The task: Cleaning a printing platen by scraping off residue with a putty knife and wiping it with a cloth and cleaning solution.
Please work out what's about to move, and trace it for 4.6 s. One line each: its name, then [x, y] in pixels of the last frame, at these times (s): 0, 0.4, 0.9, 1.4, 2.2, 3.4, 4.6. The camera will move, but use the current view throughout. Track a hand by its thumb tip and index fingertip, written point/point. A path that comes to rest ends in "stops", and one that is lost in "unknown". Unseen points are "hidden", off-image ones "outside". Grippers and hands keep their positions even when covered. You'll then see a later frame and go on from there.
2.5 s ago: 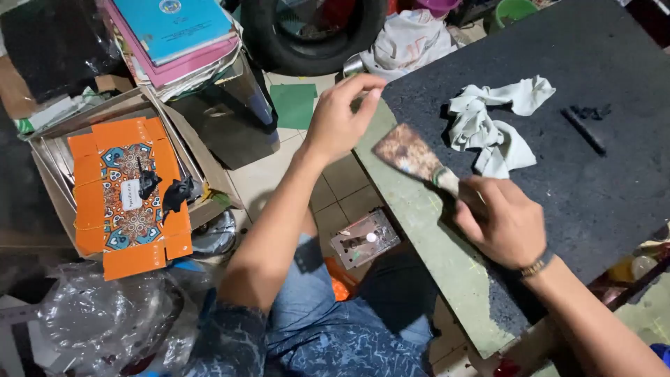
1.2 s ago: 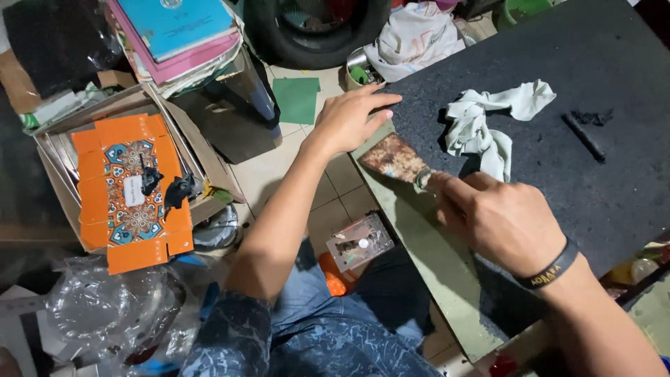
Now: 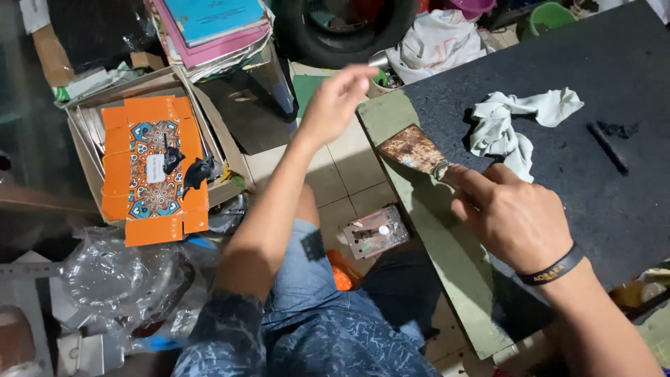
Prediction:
rusty putty knife: [431, 163] [427, 159] [424, 160] [421, 164] [415, 169] [401, 179] [404, 178]
left hand: [365, 83]/[377, 71] [391, 162]/[375, 102] [391, 161]/[375, 103] [390, 162]/[375, 103] [376, 168]/[374, 106] [355, 166]/[373, 106] [404, 83]/[402, 78]
right hand: [454, 197]/[452, 172] [454, 190]/[448, 174] [447, 195]/[447, 176] [437, 203]/[447, 186] [432, 206]/[440, 186] [415, 224]/[427, 194] [420, 215]/[425, 191]

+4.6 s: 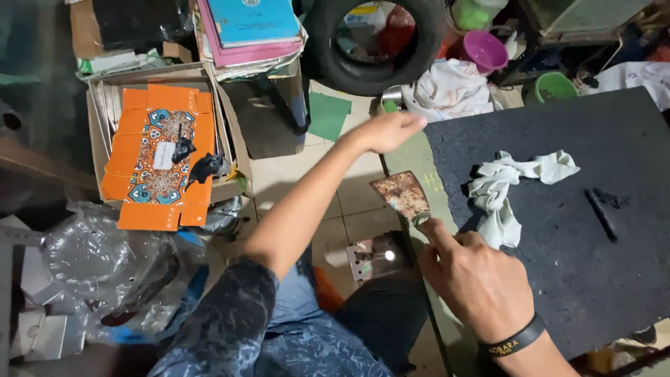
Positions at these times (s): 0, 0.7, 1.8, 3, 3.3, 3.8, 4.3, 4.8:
rusty putty knife: [415, 209] [416, 211] [411, 213] [403, 208] [403, 210] [400, 215] stops
left hand: [426, 122]/[423, 117] [422, 130]/[421, 131] stops
right hand: [425, 248]/[432, 226] [427, 249]/[435, 232] [413, 257]/[430, 224] [415, 246]/[417, 221] [414, 247]/[418, 224] [413, 254]/[415, 229] stops

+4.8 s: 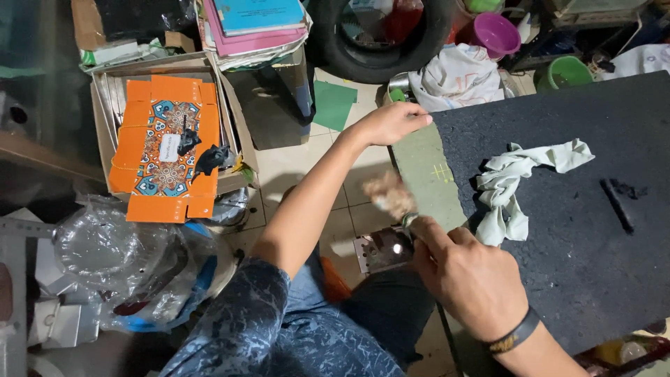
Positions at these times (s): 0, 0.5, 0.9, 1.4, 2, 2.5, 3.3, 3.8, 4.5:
rusty putty knife: [402, 208] [450, 194] [484, 115] [477, 114] [441, 102] [434, 111] stops
left hand: [430, 118]/[430, 122] [429, 105]/[424, 109] [404, 114]/[409, 115] [386, 150]/[393, 139] [388, 133]/[398, 108] [402, 128]/[422, 123] [403, 122]/[417, 127] [404, 121]/[421, 117] [408, 121]/[423, 115]
right hand: [418, 245]/[418, 219] [493, 249]/[502, 211] [537, 161]/[529, 125] [536, 43]/[512, 39] [461, 19]/[452, 49] [451, 28]/[445, 49] [448, 31]/[451, 66] [447, 28]/[450, 67] [449, 32]/[439, 55]

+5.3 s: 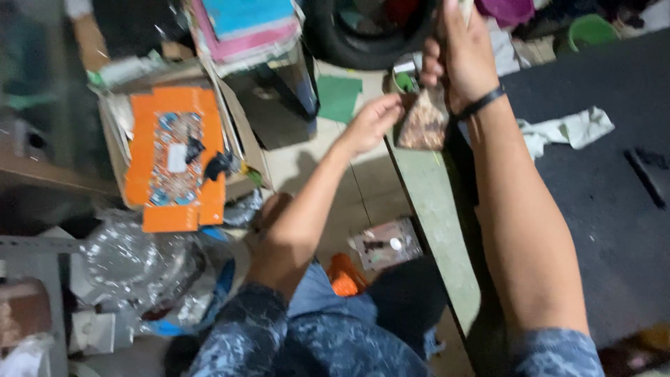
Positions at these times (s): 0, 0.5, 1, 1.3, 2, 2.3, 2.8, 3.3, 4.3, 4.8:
right hand: outside/[442, 23] [435, 3]/[437, 31] outside/[434, 26] [427, 4]/[430, 31] outside/[438, 28] [441, 0]/[438, 29] outside/[448, 30] [438, 6]/[445, 33] [441, 9]/[442, 36] [470, 0]/[436, 13]

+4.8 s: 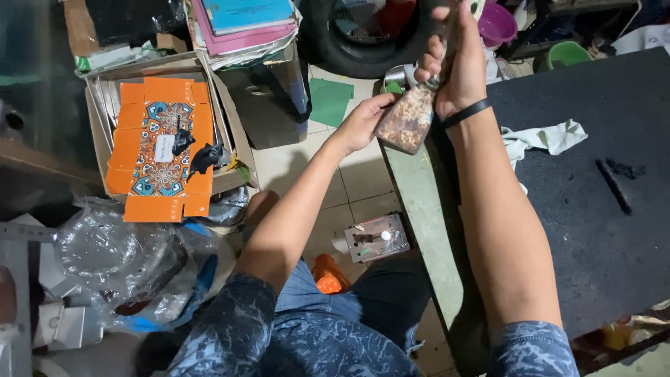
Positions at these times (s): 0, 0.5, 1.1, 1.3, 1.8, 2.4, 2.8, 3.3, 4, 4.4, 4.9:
right hand: [467, 6]/[435, 17] [439, 10]/[440, 42] [434, 10]/[438, 46] [435, 10]/[441, 48] [435, 10]/[440, 48] [439, 8]/[443, 40] [432, 8]/[433, 44] [454, 5]/[437, 37] [420, 11]/[416, 43] [446, 6]/[435, 41] [424, 15]/[418, 47]

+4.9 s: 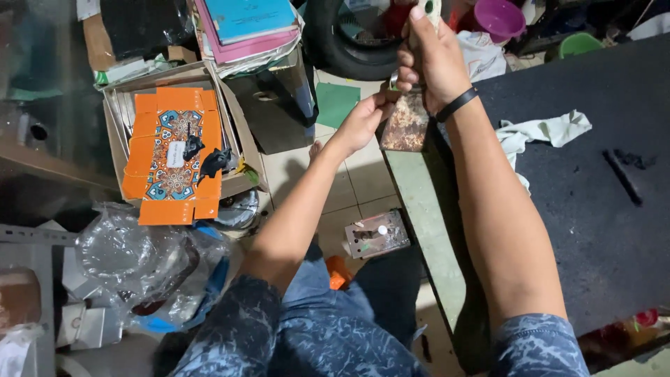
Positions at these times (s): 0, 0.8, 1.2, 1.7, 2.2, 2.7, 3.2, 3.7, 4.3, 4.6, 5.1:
rusty putty knife: [411, 96] [429, 78] [418, 84] [417, 87] [417, 86] [418, 95] [416, 93] [417, 94] [429, 51] [421, 59] [434, 63]
left hand: [390, 106]/[404, 94] [382, 147]/[382, 140] [384, 142]/[384, 142] [385, 147]/[386, 141] [384, 147]/[382, 147] [383, 146]/[384, 141] [382, 145]/[382, 142] [380, 142]/[380, 140] [359, 125]/[335, 139] [374, 150]/[387, 133] [386, 150]/[383, 150]
right hand: [414, 9]/[412, 41] outside/[453, 20] [438, 3]/[420, 20] [438, 5]/[422, 21] [434, 6]/[420, 20] [424, 3]/[426, 32] [423, 3]/[421, 34] [419, 3]/[419, 37] outside/[468, 12] outside/[456, 5] [489, 2]/[478, 11]

